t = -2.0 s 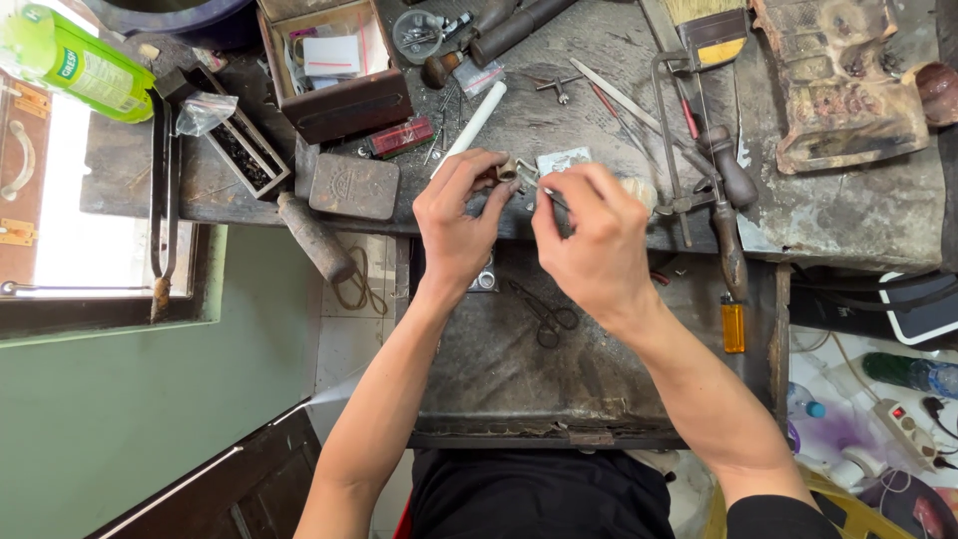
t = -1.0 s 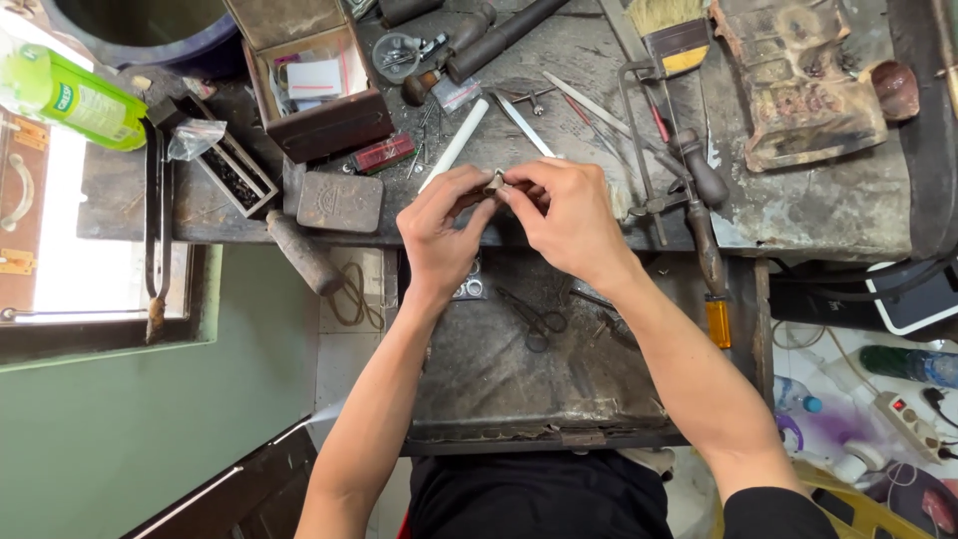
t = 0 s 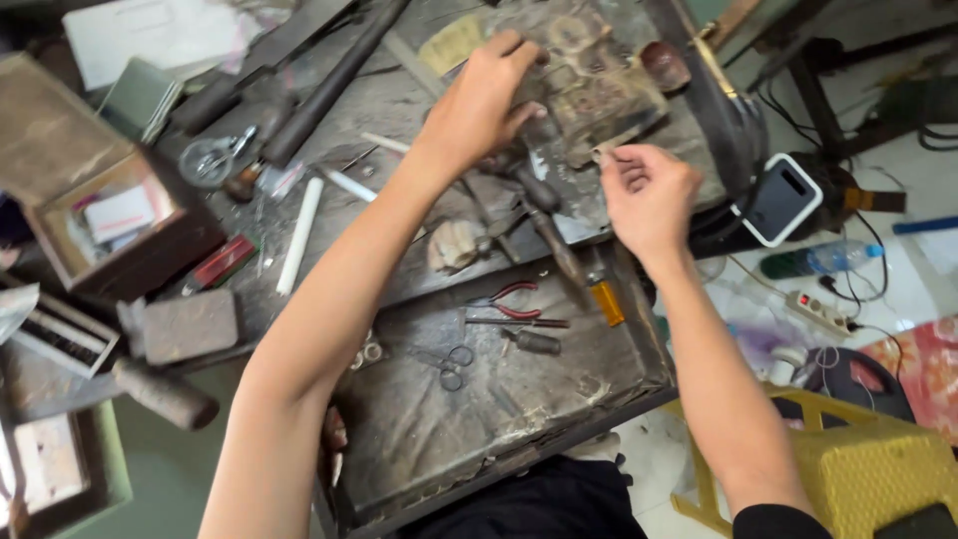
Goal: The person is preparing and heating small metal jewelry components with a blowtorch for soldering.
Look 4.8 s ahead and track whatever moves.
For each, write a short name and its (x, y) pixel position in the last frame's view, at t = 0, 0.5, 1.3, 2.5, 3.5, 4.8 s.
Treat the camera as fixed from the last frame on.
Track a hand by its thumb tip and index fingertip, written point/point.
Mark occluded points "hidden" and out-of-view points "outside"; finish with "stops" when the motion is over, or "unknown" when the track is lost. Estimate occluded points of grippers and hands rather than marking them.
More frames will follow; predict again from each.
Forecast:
wide wooden drawer: (494, 386) (494, 386) (494, 386) (494, 386) (494, 386) (469, 351)
left hand: (538, 118)/(532, 61) (553, 131)/(517, 48) (566, 133)/(523, 69) (515, 160)/(516, 172) (439, 312)/(449, 348) (465, 419)/(461, 389)
right hand: (603, 152)/(609, 159) (611, 147)/(617, 147) (608, 154)/(612, 150) (539, 143)/(525, 118) (489, 238)/(462, 175) (532, 276)/(546, 235)

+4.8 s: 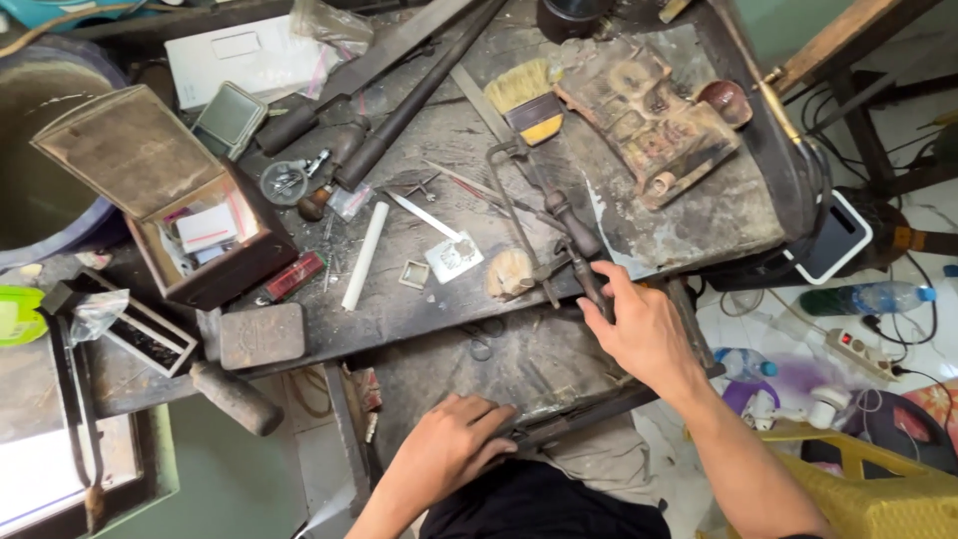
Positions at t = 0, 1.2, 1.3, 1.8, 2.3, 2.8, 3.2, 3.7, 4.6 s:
jeweler's saw: (557, 255) (456, 154) stops
brass blowtorch: (766, 93) (766, 93) (766, 89) (760, 84) (848, 144) (768, 233) (688, 250) (663, 312) (701, 344)
orange lighter: (660, 326) (660, 326) (660, 326) (660, 326) (660, 326) (660, 326) (660, 326) (660, 326) (675, 311)
left hand: (515, 444)/(511, 414) (617, 509)/(616, 463) (630, 509)/(633, 472) (610, 436)/(619, 431) (666, 349)/(669, 279) (716, 329)/(743, 325) (647, 330)/(664, 355) (658, 382)/(656, 403) (671, 421)/(680, 398)
right hand: (585, 306)/(601, 266) (688, 114)/(702, 89) (761, 111)/(787, 88) (771, 106)/(789, 125) (840, 218)/(843, 233) (737, 311)/(716, 283) (628, 382)/(643, 384) (658, 428)/(661, 430) (666, 309)/(665, 288)

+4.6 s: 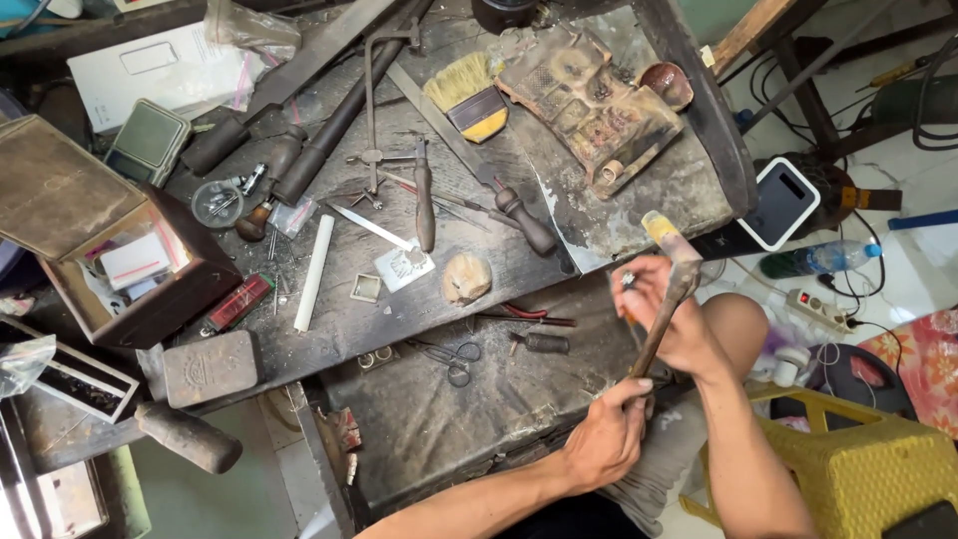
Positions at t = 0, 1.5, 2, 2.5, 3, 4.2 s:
brass blowtorch: (660, 326) (660, 313) (679, 295) (743, 259) (694, 279) (675, 262)
orange lighter: (630, 299) (600, 337) stops
left hand: (636, 406)/(643, 383) (640, 395)/(643, 375) (659, 381)/(661, 360) (723, 350)/(727, 329) (691, 357)/(690, 340) (675, 342)/(675, 322)
right hand: (623, 297)/(621, 276) (712, 282)/(709, 275) (656, 288)/(677, 282) (694, 330)/(713, 326) (703, 352)/(719, 350) (691, 371)/(700, 376)

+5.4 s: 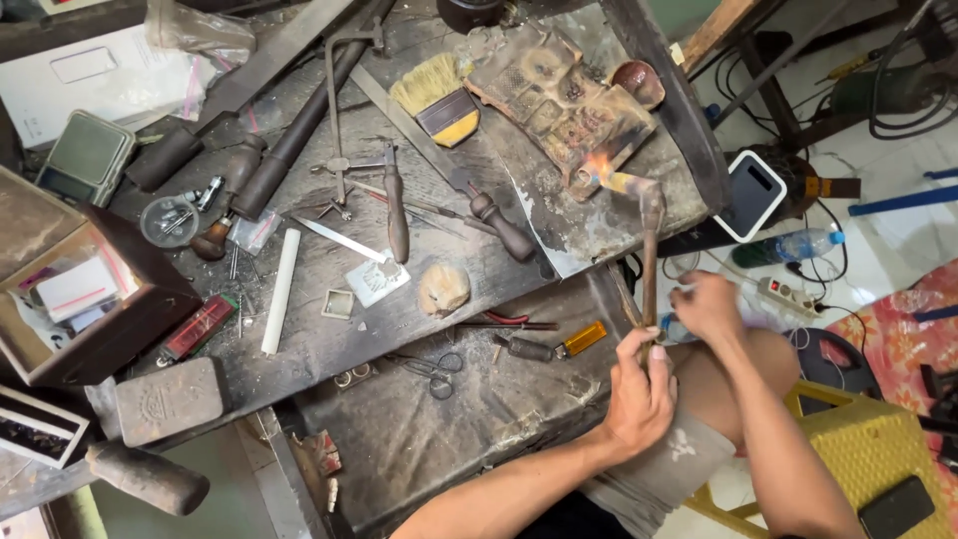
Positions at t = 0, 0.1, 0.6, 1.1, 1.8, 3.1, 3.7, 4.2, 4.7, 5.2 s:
left hand: (656, 353)/(654, 334) (656, 352)/(653, 334) (671, 375)/(637, 327) (538, 339)/(548, 309) (466, 284)/(461, 280) (472, 291)/(460, 280) stops
right hand: (673, 294)/(680, 282) (700, 297)/(694, 293) (645, 355)/(650, 346) (676, 345)/(701, 327) (687, 337)/(693, 328) stops

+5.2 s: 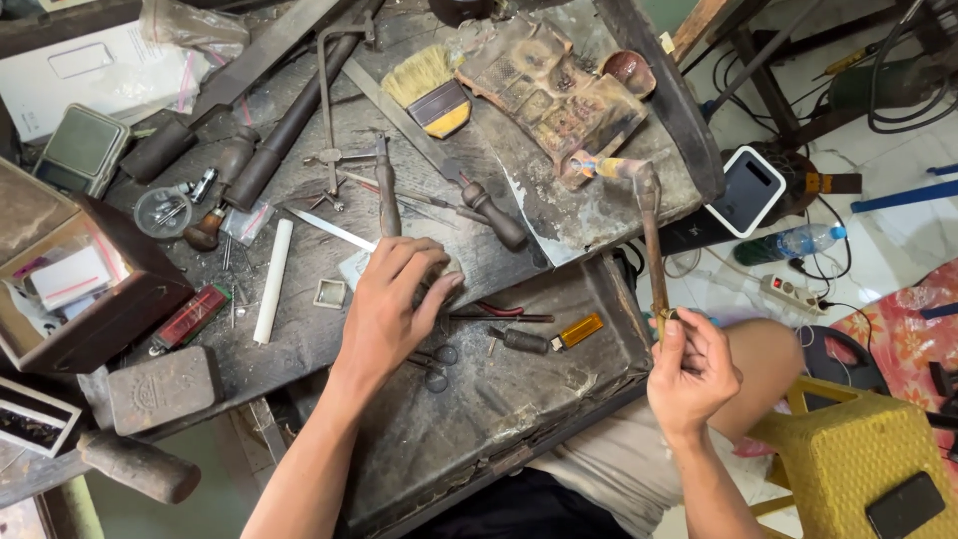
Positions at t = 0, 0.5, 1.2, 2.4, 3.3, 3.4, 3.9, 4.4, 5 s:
brass blowtorch: (654, 250) (656, 246) (658, 245) (652, 247) (646, 251) (645, 248) (646, 249) (645, 245) (639, 222)
right hand: (677, 321)/(680, 311) (682, 317)/(684, 308) (683, 316)/(687, 307) (674, 320)/(680, 312) (670, 320)/(674, 311) (670, 320)/(674, 311) (670, 319)/(674, 310) (668, 313)/(672, 306) (664, 297)/(667, 288)

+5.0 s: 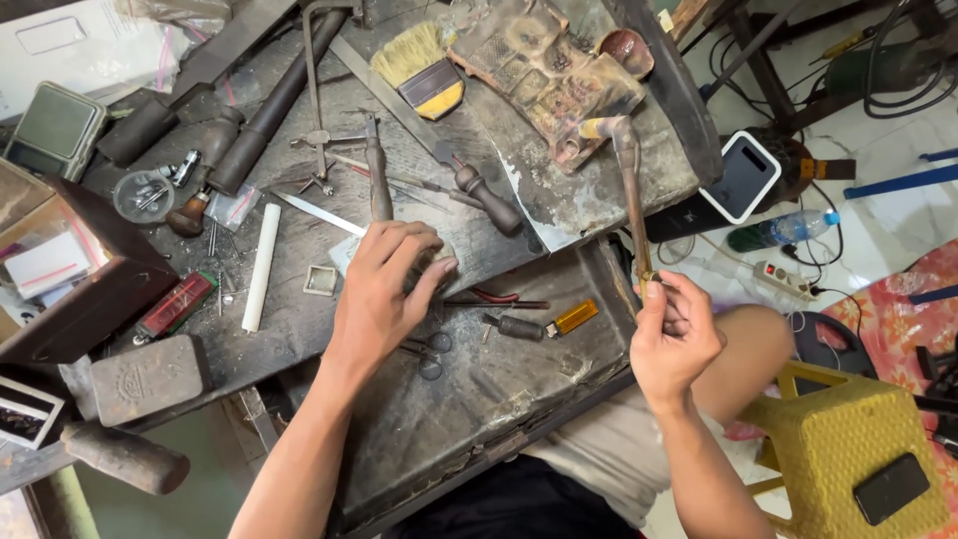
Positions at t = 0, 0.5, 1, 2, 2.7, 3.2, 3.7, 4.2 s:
brass blowtorch: (635, 207) (649, 220) (665, 198) (642, 212) (647, 212) stops
right hand: (659, 283)/(662, 274) (674, 294)/(677, 285) (699, 277)/(703, 268) (672, 286)/(676, 279) (673, 287)/(677, 280) stops

